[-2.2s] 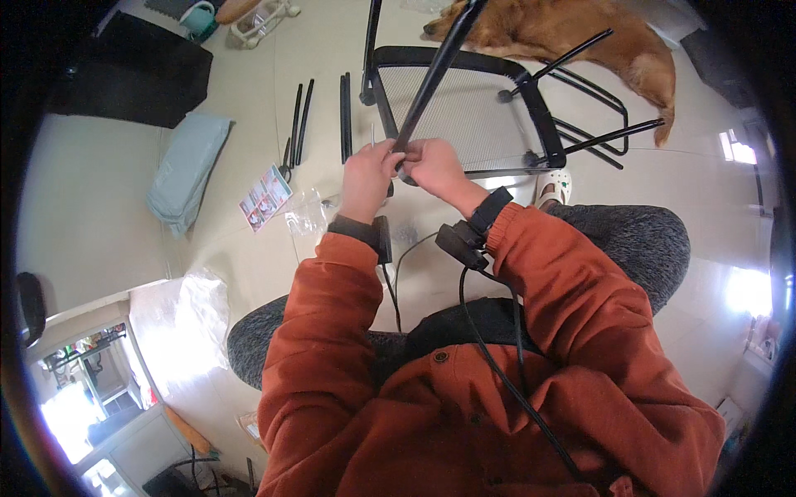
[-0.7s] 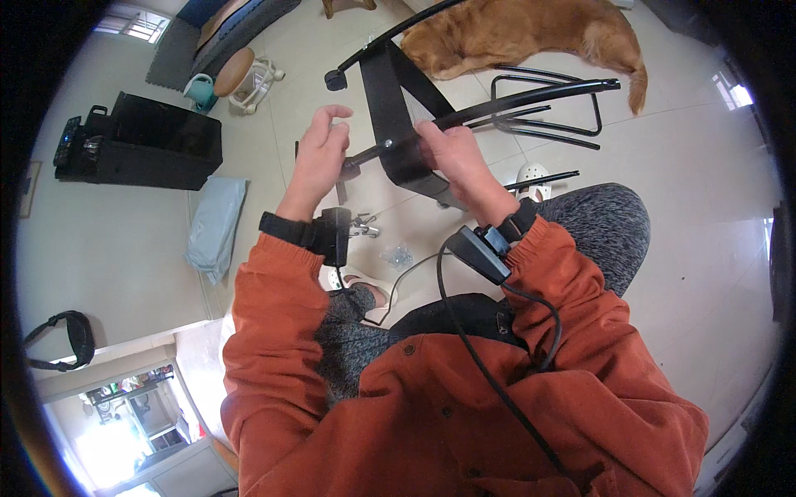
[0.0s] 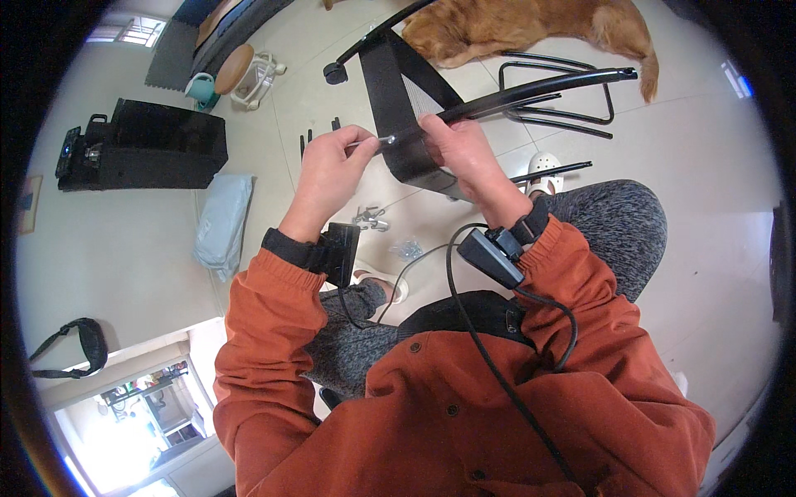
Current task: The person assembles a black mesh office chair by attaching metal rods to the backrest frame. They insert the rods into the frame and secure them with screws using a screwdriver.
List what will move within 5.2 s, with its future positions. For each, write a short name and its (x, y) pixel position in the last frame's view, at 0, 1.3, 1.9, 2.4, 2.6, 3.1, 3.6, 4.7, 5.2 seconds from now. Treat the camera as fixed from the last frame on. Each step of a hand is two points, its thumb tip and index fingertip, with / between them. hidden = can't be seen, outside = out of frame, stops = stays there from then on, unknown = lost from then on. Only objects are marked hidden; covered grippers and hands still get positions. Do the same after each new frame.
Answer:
left hand: (373, 143)/(370, 146) (381, 129)/(376, 125) (361, 132)/(355, 134) (350, 141)/(357, 131) (357, 147)/(363, 140) (366, 136)/(363, 132) (363, 126)/(357, 123) (359, 143)/(365, 127) (364, 137)/(367, 128)

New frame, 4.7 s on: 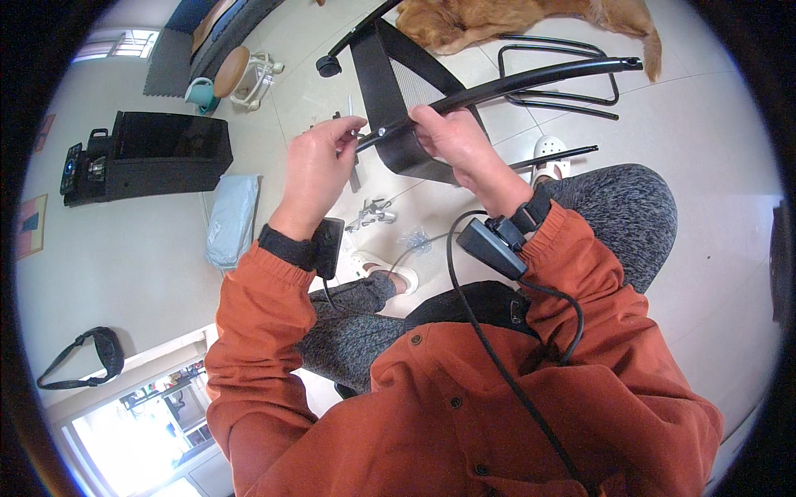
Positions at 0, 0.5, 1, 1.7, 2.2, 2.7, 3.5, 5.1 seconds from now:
silver hex key: (361, 134) (363, 127) (372, 131) (378, 131) (370, 138) (366, 126) (395, 113) (377, 143)
left hand: (353, 140)/(358, 123) (357, 134)/(360, 124) (368, 133)/(361, 133) (377, 132)/(369, 132) (359, 144)/(362, 133) (357, 116)/(350, 119) (383, 124)/(386, 113) (387, 155)/(382, 166)

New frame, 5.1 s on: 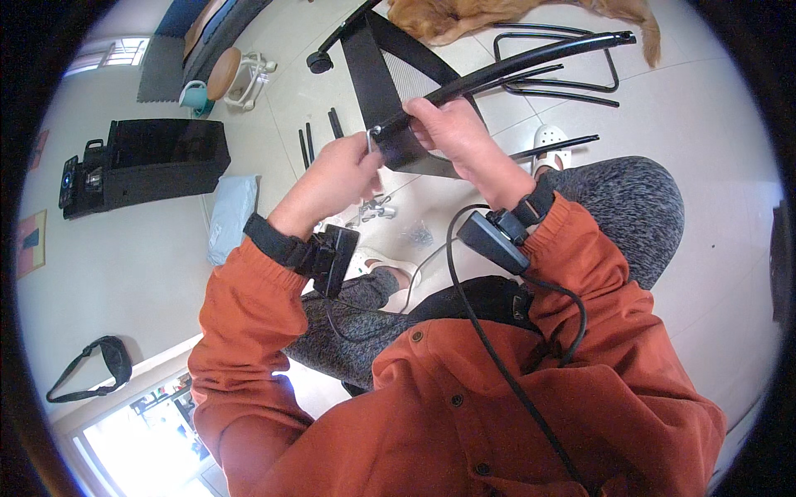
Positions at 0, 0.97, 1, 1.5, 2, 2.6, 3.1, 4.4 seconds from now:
silver hex key: (369, 142) (363, 134) (363, 136) (388, 113) (383, 120) (383, 137) (357, 124) (387, 118)
left hand: (380, 153)/(375, 164) (358, 119)/(358, 141) (360, 118)/(359, 139) (370, 128)/(380, 115) (364, 121)/(388, 146) (389, 136)/(382, 153) (349, 127)/(342, 121) (367, 122)/(359, 115)

